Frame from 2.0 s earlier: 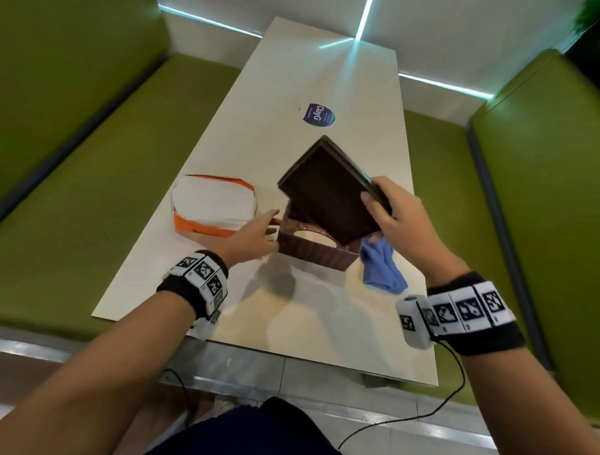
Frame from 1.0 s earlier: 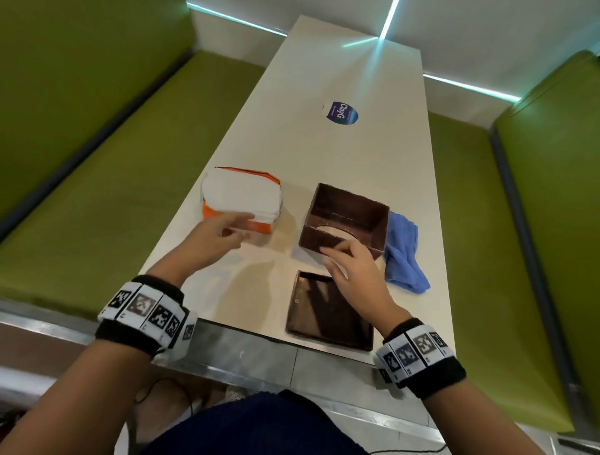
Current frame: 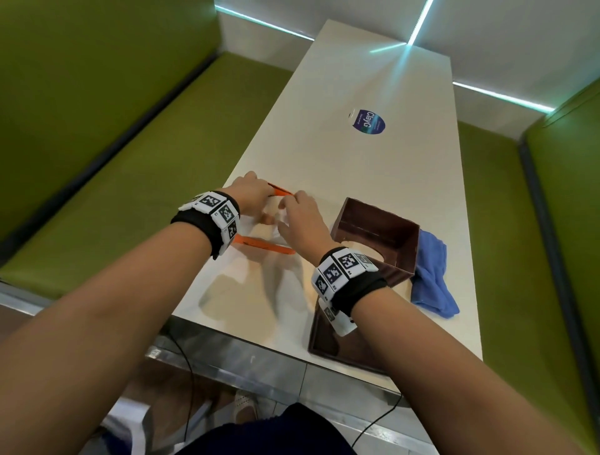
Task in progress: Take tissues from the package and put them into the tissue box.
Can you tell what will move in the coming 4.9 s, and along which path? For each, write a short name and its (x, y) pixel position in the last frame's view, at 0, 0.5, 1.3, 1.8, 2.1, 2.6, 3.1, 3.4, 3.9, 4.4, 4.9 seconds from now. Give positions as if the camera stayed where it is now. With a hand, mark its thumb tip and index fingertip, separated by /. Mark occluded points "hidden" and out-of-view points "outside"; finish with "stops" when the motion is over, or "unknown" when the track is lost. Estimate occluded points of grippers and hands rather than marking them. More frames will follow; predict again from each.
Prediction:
stack of white tissues: (268, 218) (269, 219) (277, 179) (314, 178) (385, 187) (387, 236) (382, 242) (379, 245) (371, 245) stops
left hand: (279, 226)/(275, 206) (269, 233)/(271, 209) (263, 158)/(249, 140) (299, 147)/(270, 136) (342, 161)/(329, 149) (363, 213)/(367, 208) (358, 235)/(359, 221) (360, 240)/(366, 225) (322, 202)/(332, 202) (272, 229)/(268, 219) (269, 238)/(270, 225)
right hand: (283, 221)/(283, 210) (277, 226)/(285, 209) (290, 177)/(297, 173) (341, 163)/(338, 170) (406, 184)/(405, 178) (405, 236)/(411, 233) (394, 241)/(403, 231) (384, 239)/(378, 229) (363, 217)/(359, 208) (270, 251)/(275, 250) (279, 236)/(280, 221)

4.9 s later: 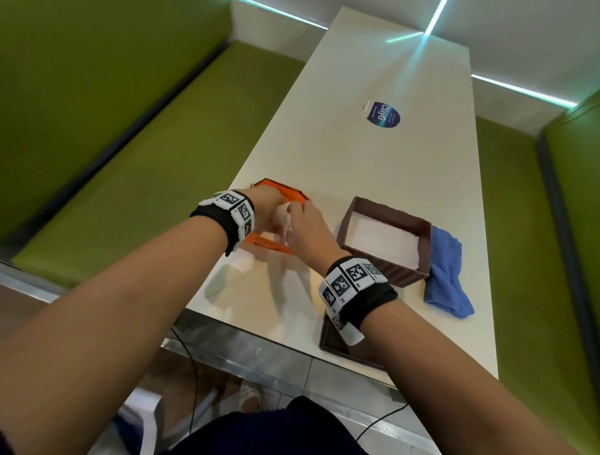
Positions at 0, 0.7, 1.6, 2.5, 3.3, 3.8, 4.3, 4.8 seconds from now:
stack of white tissues: (281, 219) (282, 213) (317, 173) (421, 204) (395, 233) (397, 238) (387, 238) (390, 237)
left hand: (281, 232)/(282, 219) (260, 231)/(274, 210) (298, 147)/(273, 124) (376, 176)/(354, 169) (364, 236)/(361, 217) (363, 232)/(370, 219) (365, 237)/(371, 233) (358, 232)/(364, 230)
right hand: (291, 231)/(292, 215) (282, 222)/(294, 211) (349, 162)/(368, 164) (450, 197)/(442, 188) (419, 238)/(422, 231) (411, 238)/(414, 205) (397, 251)/(392, 229) (409, 248)/(412, 241)

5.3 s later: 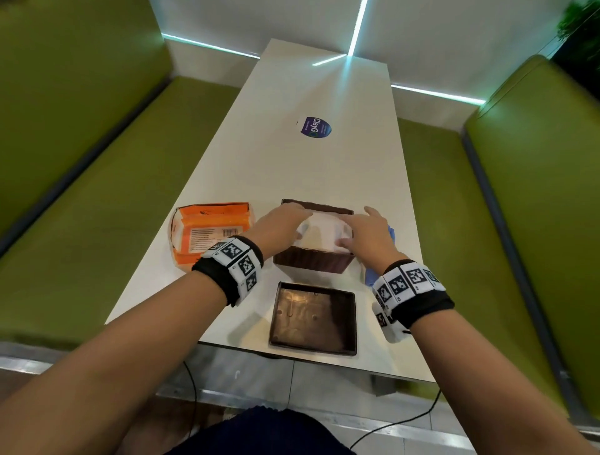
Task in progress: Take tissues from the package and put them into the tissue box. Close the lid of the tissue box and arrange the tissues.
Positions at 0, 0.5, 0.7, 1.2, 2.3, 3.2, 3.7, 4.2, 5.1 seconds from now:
dark brown tissue box lid: (314, 318) (314, 319) (310, 321) (315, 277) (316, 221) (319, 235) (324, 262) hidden hidden
brown woven tissue box: (315, 238) (315, 238) (315, 238) (315, 238) (314, 236) (318, 240) (319, 239) (327, 294) (311, 236)
stack of white tissues: hidden hidden hidden hidden hidden hidden hidden (344, 266) (312, 224)
left hand: (299, 233)/(311, 212) (291, 344)/(284, 332) (279, 359)/(273, 348) (291, 257)/(285, 253) (291, 203)/(277, 194) (290, 213)/(294, 206) (318, 242)/(295, 190) (313, 318)/(345, 288) (282, 219)/(287, 213)
right hand: (337, 238)/(335, 215) (320, 300)/(325, 300) (318, 356)/(334, 346) (354, 283)/(359, 275) (338, 213)/(354, 213) (337, 210)/(339, 225) (404, 217)/(346, 226) (354, 253)/(332, 272) (342, 220)/(333, 218)

